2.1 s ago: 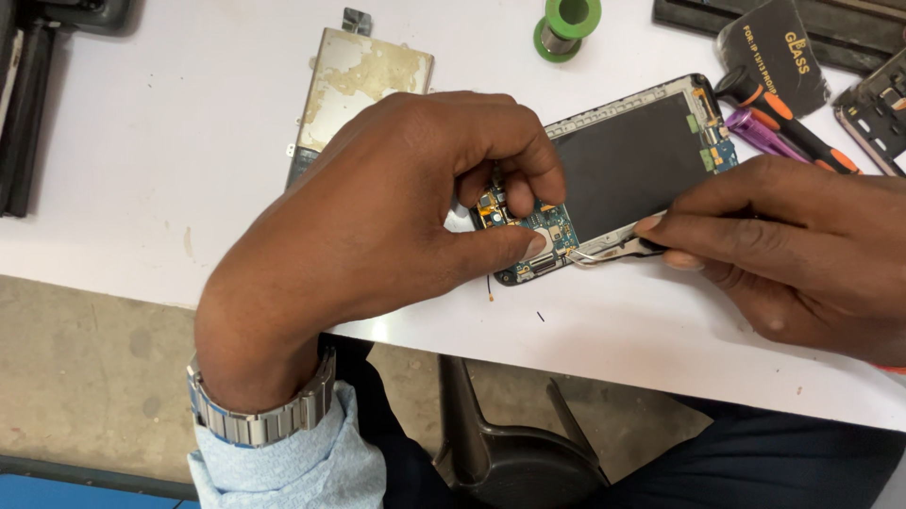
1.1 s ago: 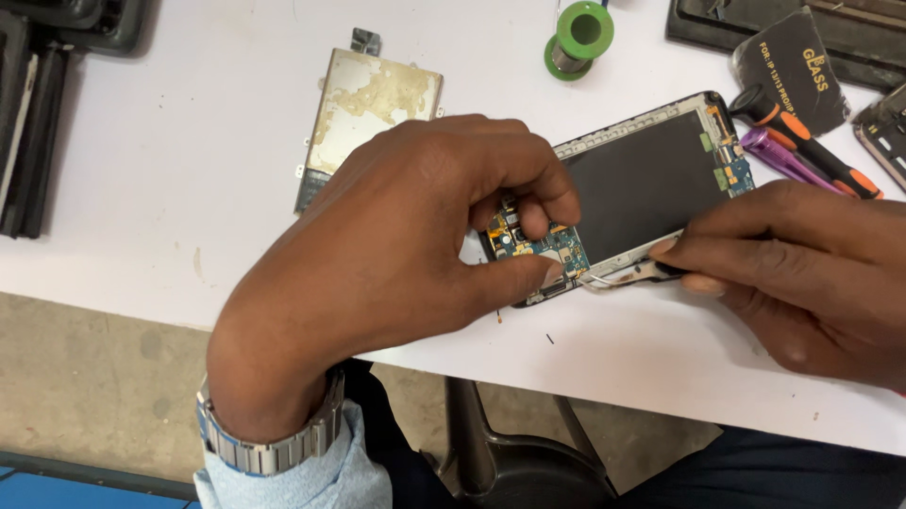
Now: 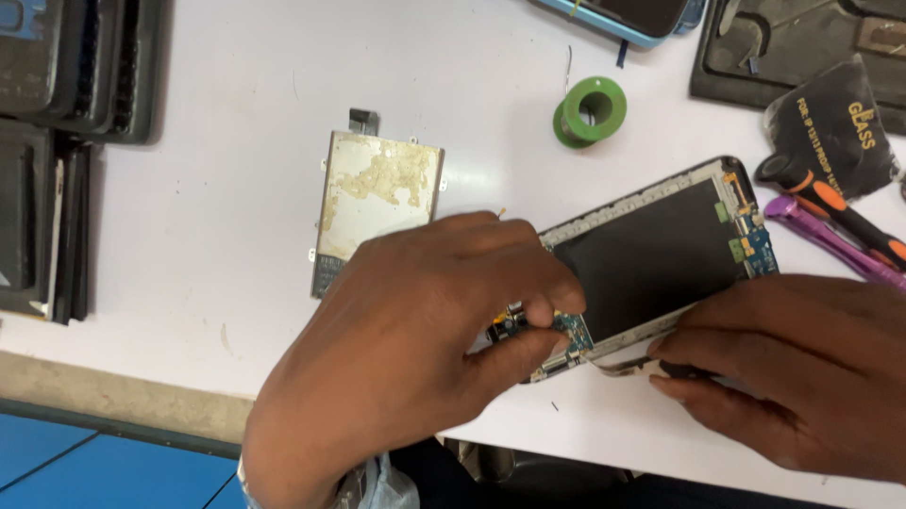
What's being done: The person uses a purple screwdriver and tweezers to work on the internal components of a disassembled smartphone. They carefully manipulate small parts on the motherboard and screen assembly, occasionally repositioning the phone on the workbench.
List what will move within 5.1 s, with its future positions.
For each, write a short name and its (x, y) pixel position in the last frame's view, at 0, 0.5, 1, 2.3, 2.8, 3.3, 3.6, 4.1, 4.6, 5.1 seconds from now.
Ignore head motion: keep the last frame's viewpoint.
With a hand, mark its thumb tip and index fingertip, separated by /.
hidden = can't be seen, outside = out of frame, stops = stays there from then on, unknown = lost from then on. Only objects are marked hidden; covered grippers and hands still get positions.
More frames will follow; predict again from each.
curved tweezers with black grip: (665, 368) (659, 350) (657, 329) (649, 326) (650, 329) (652, 330) (652, 340) (659, 345) (669, 340) (674, 336)
blue-green phone motherboard: (555, 324) (553, 319) (547, 308) stops
left hand: (558, 334)/(558, 311) (552, 328)/(558, 304) (552, 322)/(559, 294) (553, 317)/(561, 285) (551, 319)/(560, 282) (549, 319)/(559, 284) (545, 318)/(559, 284) (552, 318)/(560, 284) stops
right hand: (667, 391)/(674, 356) (661, 381)/(666, 339) (661, 356)/(663, 319) (646, 351)/(648, 315) (648, 353)/(653, 317) (643, 359)/(652, 320) (639, 362)/(655, 328) (643, 375)/(658, 333) (656, 365)/(669, 325) (659, 366)/(673, 321)

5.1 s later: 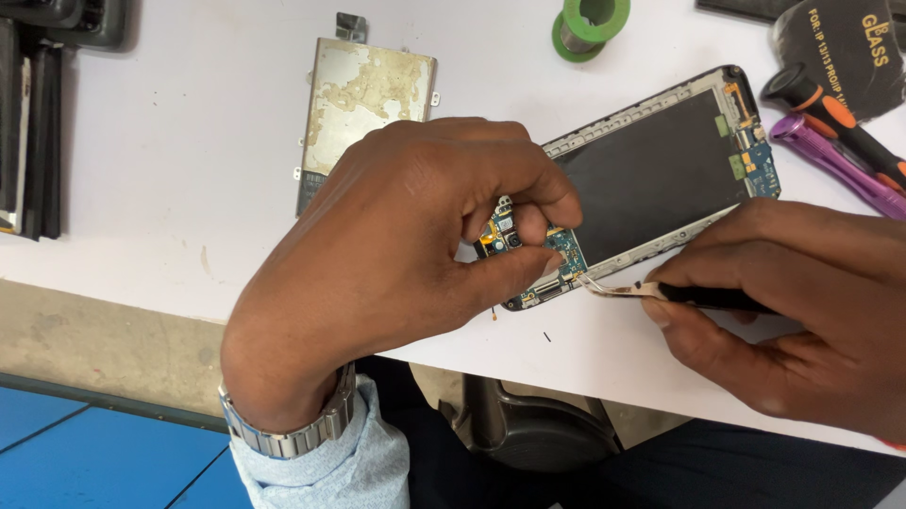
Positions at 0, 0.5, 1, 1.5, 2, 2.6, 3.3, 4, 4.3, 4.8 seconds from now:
curved tweezers with black grip: (671, 293) (671, 291) (670, 292) (668, 289) (666, 290) (662, 290) (670, 289) (665, 288) (676, 280) (702, 154)
blue-green phone motherboard: (542, 243) (541, 241) (542, 242) (541, 241) (540, 241) (540, 241) (540, 240) (539, 239) (539, 237) (541, 199)
left hand: (548, 255)/(562, 221) (546, 257)/(556, 221) (544, 254)/(560, 215) (546, 252)/(562, 213) (546, 252)/(562, 213) (541, 252)/(560, 216) (545, 252)/(560, 213) (541, 250)/(562, 210) (544, 247)/(561, 205) (562, 168)/(570, 138)
right hand: (656, 323)/(671, 279) (647, 318)/(658, 278) (648, 316)/(658, 280) (647, 314)/(660, 279) (644, 320)/(655, 281) (643, 316)/(655, 273) (644, 316)/(654, 276) (646, 315)/(660, 274) (662, 313)/(670, 269) (626, 228)/(658, 76)

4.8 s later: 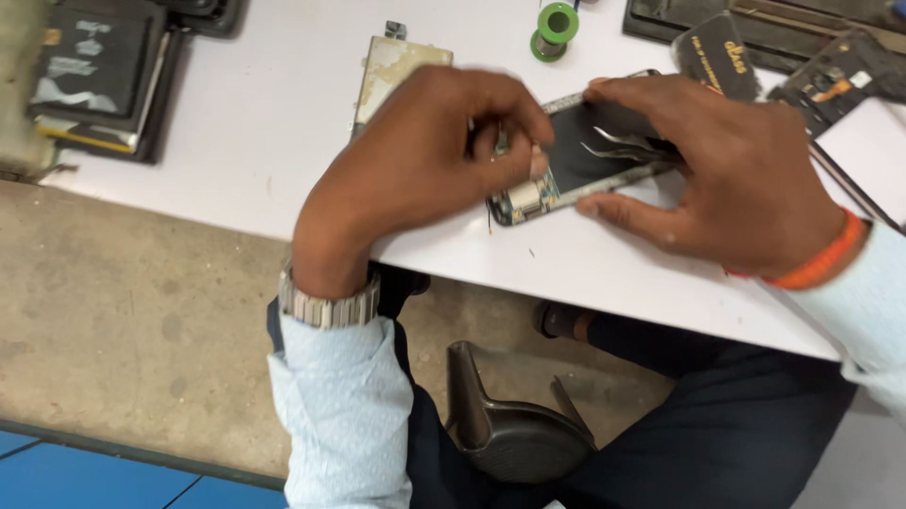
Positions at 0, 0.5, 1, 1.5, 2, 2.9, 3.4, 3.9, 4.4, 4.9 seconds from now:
disassembled smartphone chassis: (583, 150) (577, 133) (720, 74) (655, 134) (616, 186) (605, 164) stops
curved tweezers with black grip: (640, 147) (605, 120) (744, 83) (695, 152) (669, 198) (623, 234) (625, 230) (626, 222) (623, 222) (618, 224)
blue-green phone motherboard: (524, 181) (512, 132) (621, 51) (580, 119) (563, 181) (552, 162) (553, 160) (551, 155) stops
left hand: (539, 155)/(545, 134) outside (567, 56)/outside (470, 166)/(561, 96) (489, 239)/(542, 188) (493, 209)/(566, 149) (498, 208)/(567, 155) (495, 201)/(565, 157) stops
right hand: (590, 211)/(604, 90) (560, 182)/(567, 57) (641, 163)/outside (599, 217)/(684, 84) (599, 274)/(649, 144) (617, 265)/(613, 208) (612, 247)/(622, 205) (612, 244)/(620, 199) (607, 248)/(616, 201) (604, 247)/(611, 207)

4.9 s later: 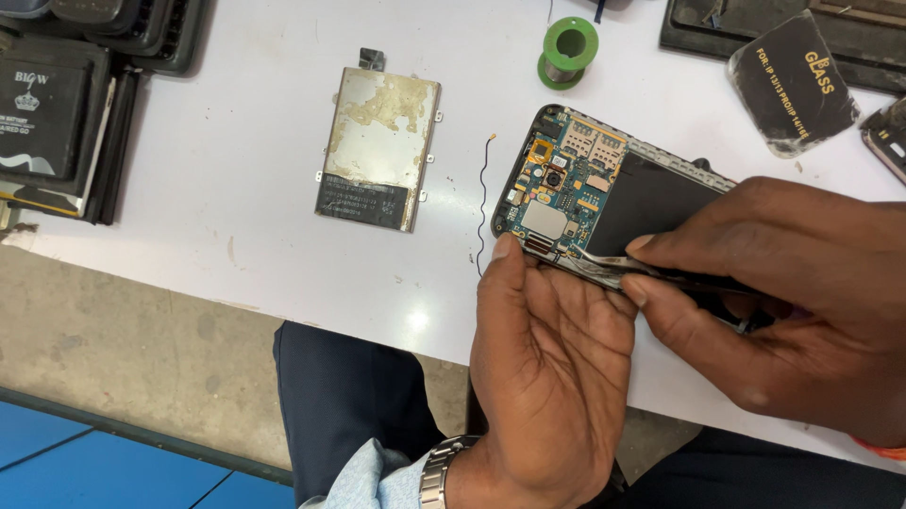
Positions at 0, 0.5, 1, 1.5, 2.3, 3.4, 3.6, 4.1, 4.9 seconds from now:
disassembled smartphone chassis: (627, 211) (630, 210) (629, 209) (629, 210) (618, 226) (577, 204) (573, 196) (583, 190) (559, 188)
curved tweezers with black grip: (651, 269) (644, 276) (651, 271) (647, 270) (685, 213) hidden hidden hidden hidden
blue-green phone motherboard: (565, 185) (574, 185) (574, 184) (571, 184) (557, 190) (510, 168) (507, 162) (514, 158) (493, 155)
left hand: (498, 244)/(587, 196) (504, 245)/(588, 196) (505, 248)/(594, 197) (505, 248)/(593, 198) (498, 249)/(561, 181) (434, 210)/(502, 136) (431, 204)/(497, 134) (443, 190)/(507, 139) (415, 191)/(472, 124)
right hand: (633, 295)/(642, 248) (631, 297)/(639, 250) (636, 291)/(646, 250) (635, 296)/(644, 254) (662, 223)/(689, 186) (580, 185)/(617, 131) (566, 190)/(599, 124) (561, 182)/(591, 120) (553, 180)/(578, 136)

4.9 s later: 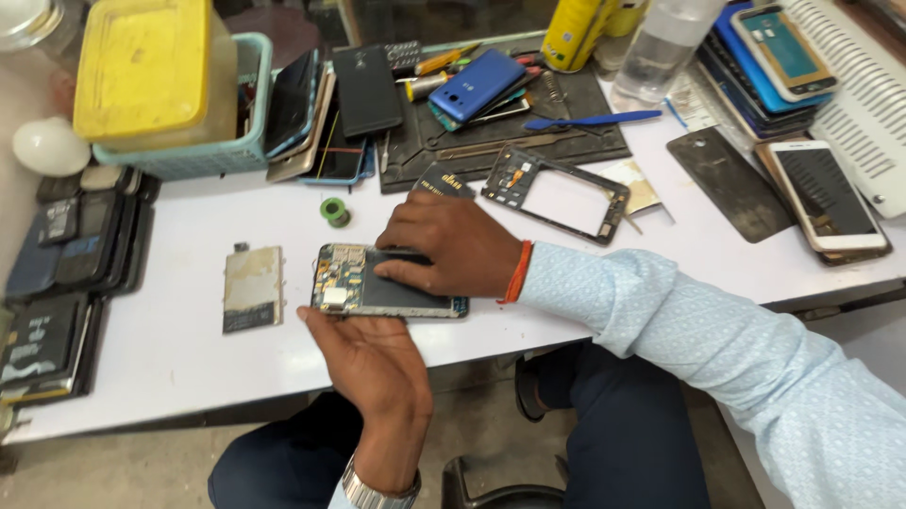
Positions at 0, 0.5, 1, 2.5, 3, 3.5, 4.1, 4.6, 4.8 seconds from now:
disassembled smartphone chassis: (389, 281) (382, 285) (359, 286) (407, 311) (396, 292) (410, 255) stops
curved tweezers with black grip: hidden hidden hidden (406, 223) (402, 221) (449, 208) stops
blue-green phone motherboard: (341, 277) (333, 278) (323, 278) hidden hidden hidden hidden hidden hidden
blue phone cover stacked with phone parts: (478, 86) (478, 86) (478, 86) (478, 86) (478, 86) (468, 89) (547, 18) (486, 82) (488, 101)
left hand: (299, 316)/(328, 266) (289, 319)/(314, 272) (305, 306)/(300, 268) (384, 249)/(372, 259) (370, 230)/(356, 254) (406, 249)/(377, 227) stops
right hand: (378, 277)/(383, 250) (363, 279)/(371, 249) (370, 334)/(342, 250) (422, 253)/(416, 243) (431, 321)/(384, 259) (447, 135)/(430, 91) outside (480, 88)/(466, 59) (477, 113)/(465, 76)

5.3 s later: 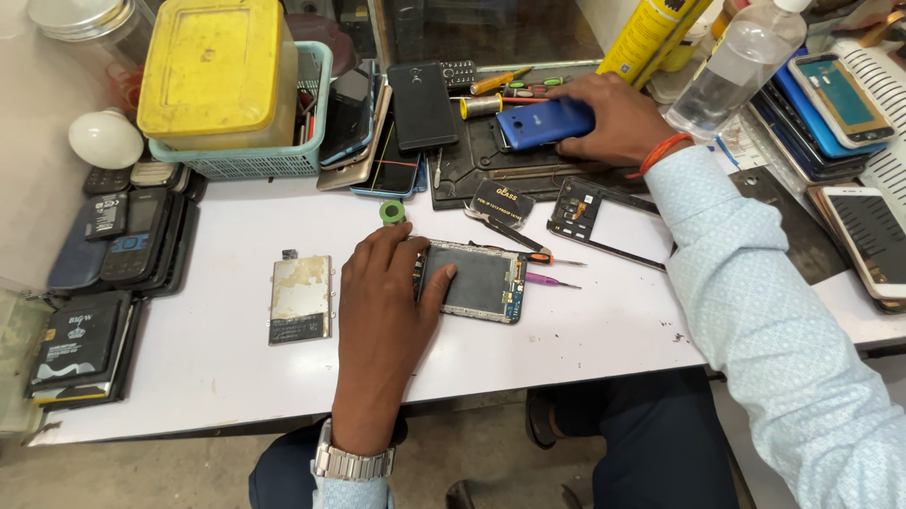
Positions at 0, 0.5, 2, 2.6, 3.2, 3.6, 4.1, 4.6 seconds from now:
disassembled smartphone chassis: (452, 279) (452, 279) (397, 313) (387, 314) (430, 296) (442, 290) stops
left hand: (449, 270)/(424, 243) (449, 267)/(423, 242) (360, 270)/(364, 249) (340, 267)/(341, 261) (367, 257)/(369, 245) (379, 247)/(378, 231) (380, 242)/(379, 222) (374, 235)/(373, 220)
right hand: (537, 151)/(528, 79) (526, 148)/(524, 74) (442, 344)/(372, 258) (391, 353)/(350, 269) (411, 274)/(394, 235) (500, 133)/(499, 127) (503, 221)/(521, 201) (515, 248)/(536, 239)

